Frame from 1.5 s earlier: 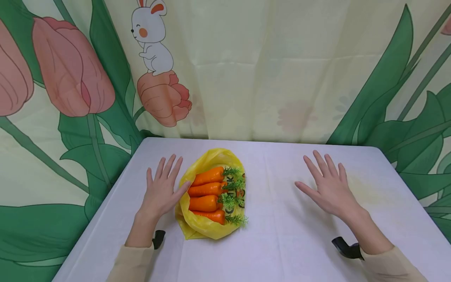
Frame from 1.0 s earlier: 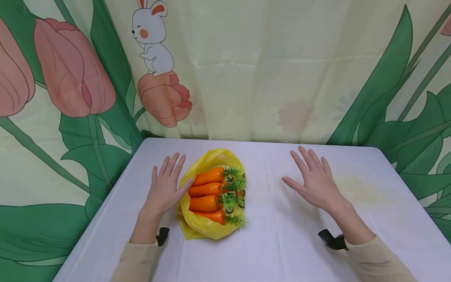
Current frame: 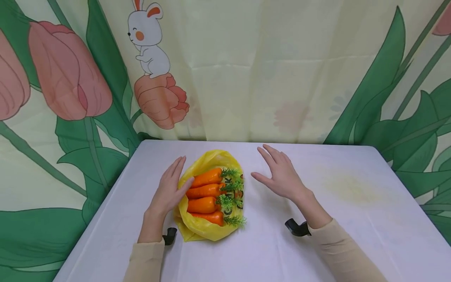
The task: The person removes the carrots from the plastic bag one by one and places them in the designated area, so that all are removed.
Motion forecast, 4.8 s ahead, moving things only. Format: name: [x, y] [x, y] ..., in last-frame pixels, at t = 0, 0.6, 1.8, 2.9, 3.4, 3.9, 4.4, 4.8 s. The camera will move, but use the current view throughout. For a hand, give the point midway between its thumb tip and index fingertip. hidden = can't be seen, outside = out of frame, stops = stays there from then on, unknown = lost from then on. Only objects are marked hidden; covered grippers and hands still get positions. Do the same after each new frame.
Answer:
right hand: [258, 162] [241, 161] [218, 163] [209, 176] [208, 180] [209, 181] [211, 180] [217, 175]

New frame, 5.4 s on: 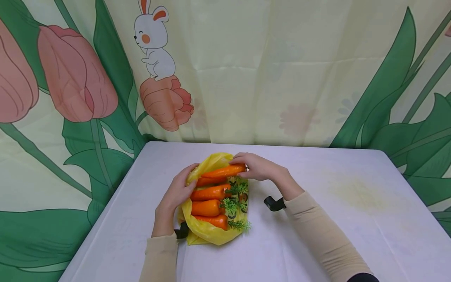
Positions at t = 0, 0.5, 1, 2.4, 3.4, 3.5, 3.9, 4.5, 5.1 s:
orange carrot with green top: [226, 171] [241, 166] [253, 164] [270, 162] [269, 163] [268, 164] [259, 162] stops
right hand: [236, 170] [250, 166] [264, 164] [279, 164] [279, 161] [279, 161] [276, 159] [259, 159] [243, 160]

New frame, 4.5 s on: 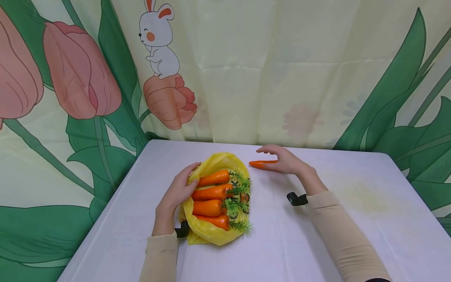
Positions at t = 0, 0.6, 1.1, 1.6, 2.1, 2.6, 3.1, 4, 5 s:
orange carrot with green top: [216, 177] [216, 177] [216, 177] [216, 177] [216, 177] [214, 178] [213, 178] [217, 175] [227, 169]
right hand: [262, 160] [246, 160] [231, 167] [221, 173] [218, 177] [217, 178] [216, 179] [221, 176] [234, 169]

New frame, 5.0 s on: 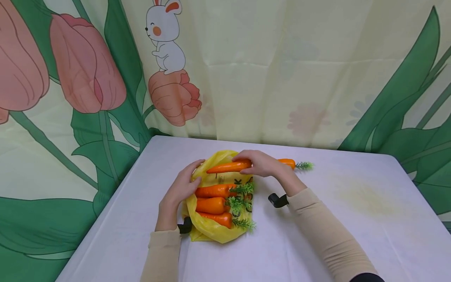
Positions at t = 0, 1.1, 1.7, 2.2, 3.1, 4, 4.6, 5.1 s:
orange carrot with green top: [231, 167] [256, 167] [270, 169] [276, 171] [281, 178] stops
right hand: [238, 168] [262, 169] [276, 172] [285, 174] [289, 181] [296, 181] [297, 177] [297, 175]

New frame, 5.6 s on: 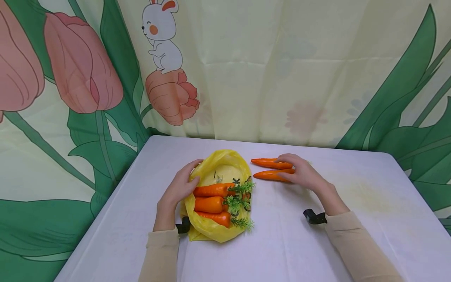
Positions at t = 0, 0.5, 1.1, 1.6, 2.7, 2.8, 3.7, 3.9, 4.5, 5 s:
orange carrot with green top: hidden hidden hidden hidden [229, 187] [229, 186] [221, 181] [223, 178] [232, 175] [248, 174]
right hand: [278, 170] [258, 168] [237, 170] [229, 175] [228, 185] [228, 184] [231, 182] [232, 180] [242, 176] [258, 176]

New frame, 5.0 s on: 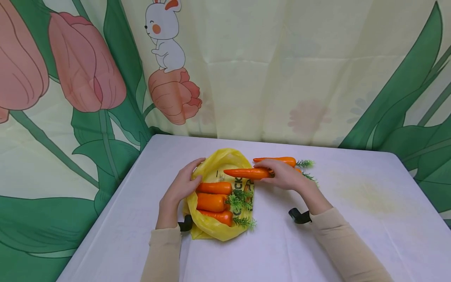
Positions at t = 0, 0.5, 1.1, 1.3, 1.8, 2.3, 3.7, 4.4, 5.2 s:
orange carrot with green top: [250, 173] [265, 176] [278, 181] [281, 183] [283, 191] [283, 193] [282, 186] stops
right hand: [260, 175] [269, 177] [291, 183] [293, 185] [295, 193] stops

